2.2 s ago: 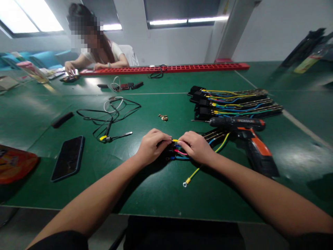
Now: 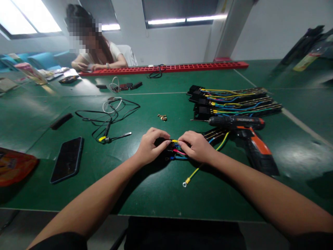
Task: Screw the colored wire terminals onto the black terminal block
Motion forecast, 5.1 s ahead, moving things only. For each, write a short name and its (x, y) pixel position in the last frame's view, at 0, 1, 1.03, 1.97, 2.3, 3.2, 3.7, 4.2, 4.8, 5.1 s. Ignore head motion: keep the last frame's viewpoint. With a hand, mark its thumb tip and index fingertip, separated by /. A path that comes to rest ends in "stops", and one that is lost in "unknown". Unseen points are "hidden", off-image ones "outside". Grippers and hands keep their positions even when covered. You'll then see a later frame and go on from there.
left hand: (169, 141)/(169, 139) (161, 152)/(166, 139) stops

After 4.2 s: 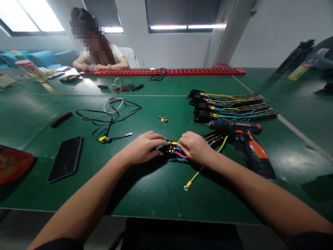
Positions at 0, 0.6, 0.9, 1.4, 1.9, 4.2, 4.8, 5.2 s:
black terminal block with colored wires: (174, 151) (175, 151) (175, 151) (174, 151) (176, 152) (184, 153) stops
right hand: (178, 145)/(182, 148) (179, 145)/(183, 149) (179, 146)/(183, 149) (177, 146)/(180, 148) (179, 143)/(182, 139) (245, 138)/(246, 137) unknown

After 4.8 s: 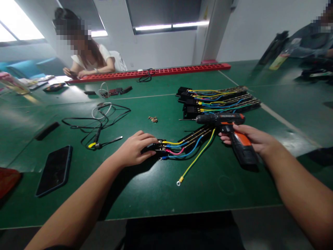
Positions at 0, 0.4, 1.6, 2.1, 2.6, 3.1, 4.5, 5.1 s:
black and orange cordless drill: hidden hidden hidden hidden hidden (196, 105) (186, 108) (176, 112)
black terminal block with colored wires: (171, 149) (171, 149) (168, 149) (166, 149) (165, 149) stops

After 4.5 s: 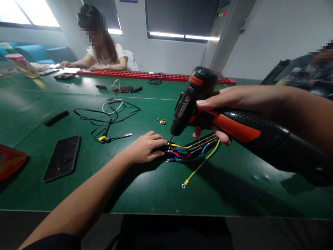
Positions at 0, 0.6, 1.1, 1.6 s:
black and orange cordless drill: (221, 119) (210, 121) (206, 119) (206, 123)
right hand: (195, 106)/(189, 124) (185, 100)/(182, 126) (182, 100)/(182, 117) (180, 104)/(180, 122)

